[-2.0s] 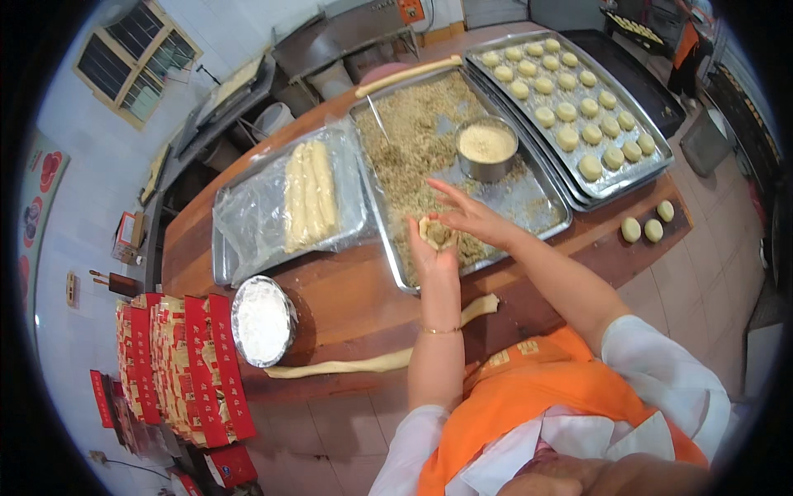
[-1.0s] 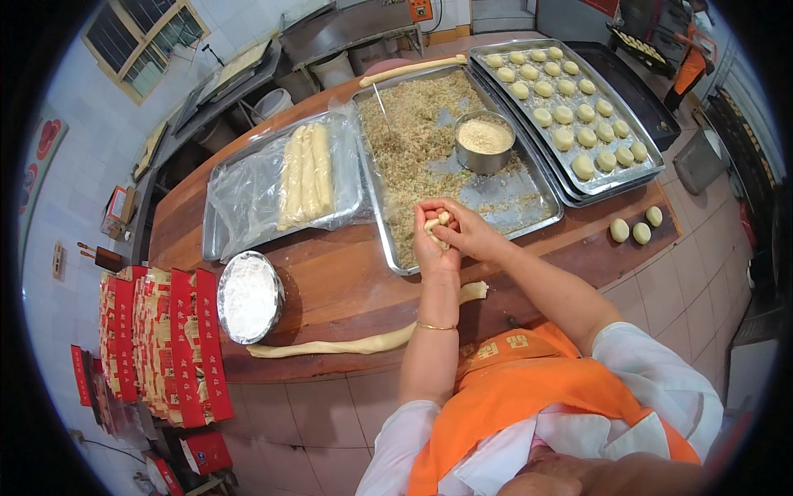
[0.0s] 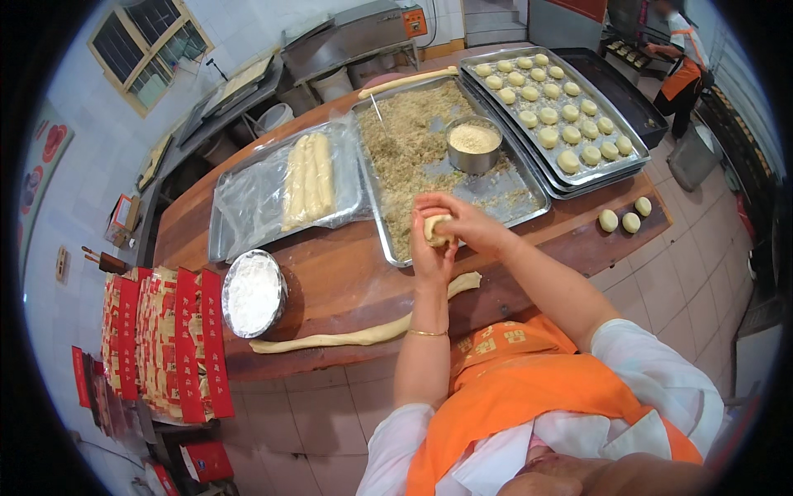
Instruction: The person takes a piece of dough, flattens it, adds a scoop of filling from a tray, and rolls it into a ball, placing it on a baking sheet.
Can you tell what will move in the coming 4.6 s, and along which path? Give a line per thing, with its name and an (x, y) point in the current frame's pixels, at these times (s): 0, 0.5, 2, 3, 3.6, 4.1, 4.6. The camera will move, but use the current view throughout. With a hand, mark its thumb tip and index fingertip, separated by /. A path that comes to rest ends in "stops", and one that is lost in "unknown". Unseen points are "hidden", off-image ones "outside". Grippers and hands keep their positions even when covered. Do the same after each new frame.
filled dough ball: (436, 229) (436, 224) (449, 219) (407, 208) (427, 208) (463, 237) (457, 240)
left hand: (414, 211)/(435, 209) (413, 209)/(431, 200) (417, 220)/(444, 205) (434, 215)/(420, 195) (420, 211)/(420, 195) (442, 230)/(459, 214) (437, 235)/(458, 218)
right hand: (437, 226)/(419, 208) (434, 255)/(415, 204) (434, 206)/(416, 187) (402, 207)/(386, 210) (426, 200)/(408, 213) (459, 205)/(431, 232) (456, 206)/(425, 235)

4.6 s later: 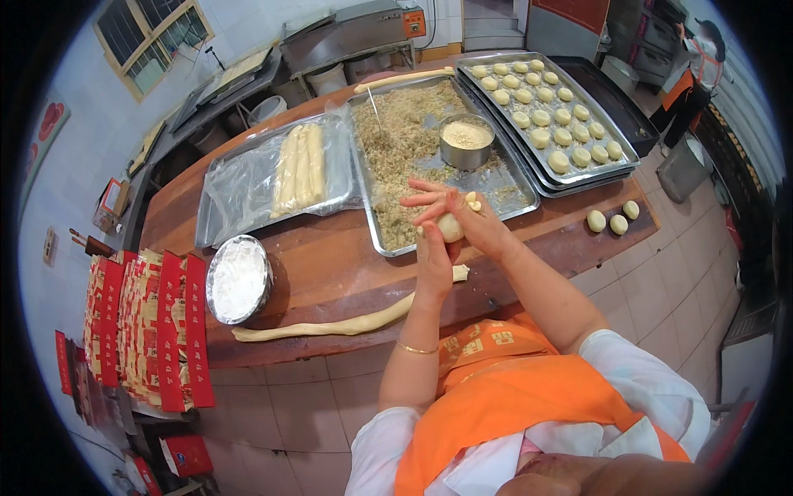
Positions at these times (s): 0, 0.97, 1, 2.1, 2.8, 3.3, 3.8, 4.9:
filled dough ball: (450, 227) (448, 230) (449, 234) (432, 233) (455, 245) (497, 264) (498, 275) (496, 284)
small dough scrap: hidden hidden hidden hidden hidden (537, 231) (530, 260) (534, 258)
left hand: (430, 220)/(450, 207) (435, 221)/(443, 210) (435, 222)/(442, 210) (404, 226)/(432, 216) (436, 231)/(457, 224) (503, 275)/(500, 251) (503, 285)/(500, 263) (508, 255)/(518, 229)
right hand: (451, 191)/(418, 220) (453, 195)/(419, 217) (452, 196)/(419, 217) (455, 230)/(457, 221) (470, 244)/(472, 237) (521, 243)/(521, 235) (533, 266)/(533, 250) (562, 260)/(561, 250)

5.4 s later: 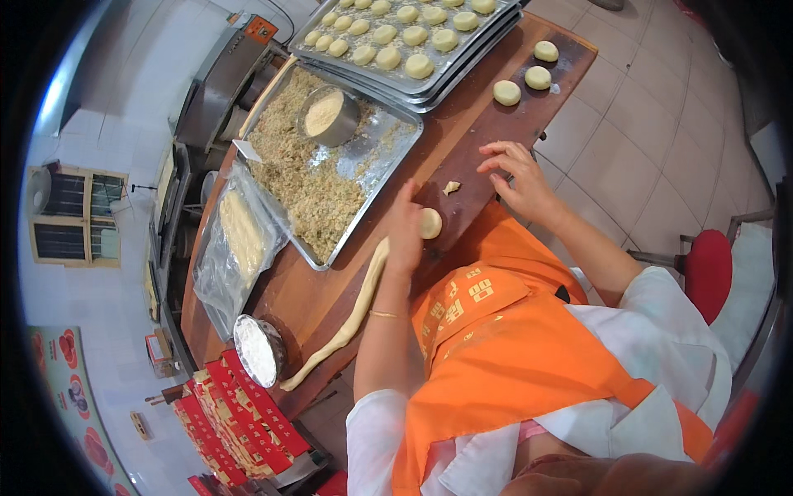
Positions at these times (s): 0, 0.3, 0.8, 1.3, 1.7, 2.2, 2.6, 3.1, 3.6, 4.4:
filled dough ball: (429, 223) (415, 215) (448, 203) (523, 120) stops
long dough rope: (351, 327) (351, 327) (351, 327) (351, 327) (351, 327) (347, 335) (344, 339) (343, 337) (351, 327) (336, 339)
filled dough ball: hidden hidden hidden hidden hidden hidden hidden (370, 255) (423, 246) (440, 251)
left hand: (424, 207)/(409, 179) (417, 213)/(408, 195) (404, 193)/(446, 180) (391, 230)/(403, 218) (455, 277)/(445, 241) (392, 282)/(379, 274) (385, 273)/(384, 272) (383, 262)/(371, 250) (408, 255)/(403, 248) (443, 218)/(423, 192)
right hand: (496, 178)/(486, 171) (470, 194)/(459, 186) (458, 216)/(432, 184) (521, 133)/(522, 102) (466, 200)/(451, 189) (400, 249)/(387, 242) (386, 275)/(388, 267) (373, 262)/(389, 264) (449, 195)/(435, 187) (339, 226)/(315, 204)

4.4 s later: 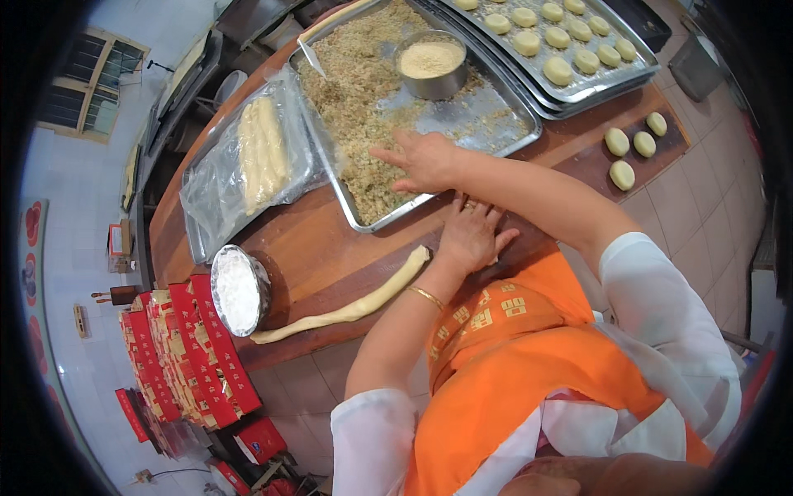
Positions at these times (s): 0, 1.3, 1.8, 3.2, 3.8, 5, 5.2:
filled dough ball: (494, 258) (484, 248) (409, 195) (384, 137) (385, 151) (393, 156) (390, 161)
left hand: (512, 227)/(502, 192) (465, 249)/(465, 232) (397, 184)/(406, 166) (381, 136)/(391, 129) (356, 139)/(381, 125) (359, 147)/(376, 131) (363, 147)/(384, 137)
right hand: (396, 186)/(376, 150) (402, 123)/(407, 127) (411, 86)/(415, 111) (398, 145)/(390, 131) (386, 133)/(386, 126) (391, 166)/(362, 128) (394, 165)/(364, 133)

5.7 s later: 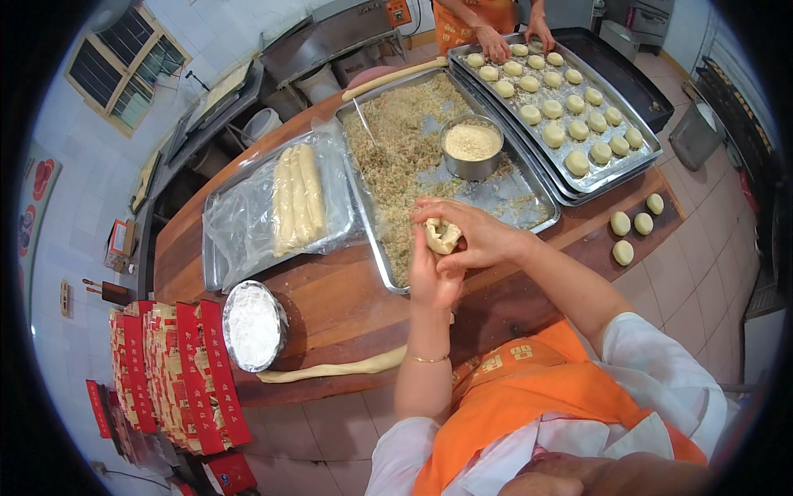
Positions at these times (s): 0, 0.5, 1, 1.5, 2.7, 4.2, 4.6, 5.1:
filled dough ball: (442, 236) (453, 242) (464, 235) (466, 248) (466, 260) (469, 260) (471, 260) (470, 266)
left hand: (408, 227)/(432, 208) (424, 233)/(445, 213) (434, 227)/(460, 216) (440, 232)/(457, 214) (436, 258)/(468, 235) (456, 260)/(463, 238) (457, 264)/(468, 241) (458, 262)/(461, 243)
right hand: (440, 267)/(418, 218) (434, 252)/(416, 213) (442, 246)/(426, 211) (445, 229)/(428, 240) (466, 229)/(432, 248) (469, 225)/(433, 254) (470, 224)/(437, 261) (468, 229)/(440, 266)

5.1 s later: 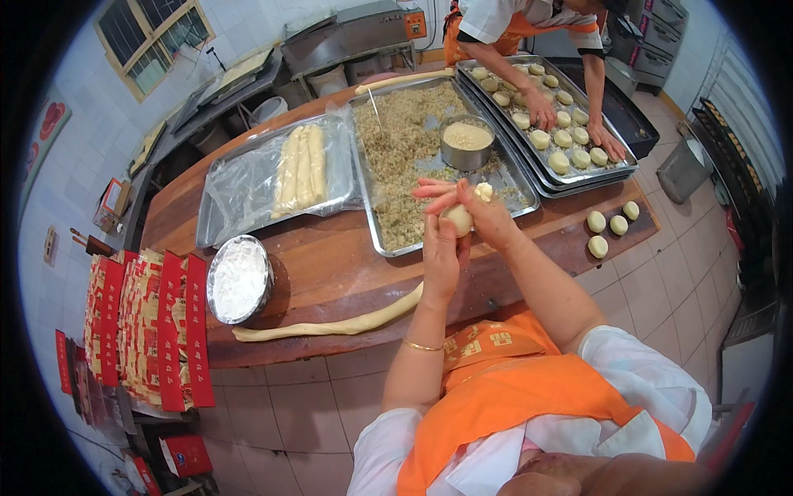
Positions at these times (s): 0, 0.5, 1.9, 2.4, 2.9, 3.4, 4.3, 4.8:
filled dough ball: (457, 221) (450, 224) (491, 271) (488, 278) (487, 283) (487, 287) (519, 251) (569, 243)
small dough scrap: hidden (464, 195) hidden hidden hidden hidden hidden (521, 275)
left hand: (447, 216)/(450, 206) (431, 214)/(446, 200) (492, 280)/(491, 262) (482, 277)/(481, 258) (495, 257)/(493, 230) (491, 257)/(490, 230) (460, 258)/(472, 254) (413, 314)/(406, 299)
right hand: (459, 181)/(431, 217) (439, 205)/(449, 200) (502, 268)/(495, 264) (503, 285)/(504, 277) (509, 275)/(511, 268) (505, 274)/(508, 269) (515, 267)/(521, 236) (515, 258)/(517, 246)

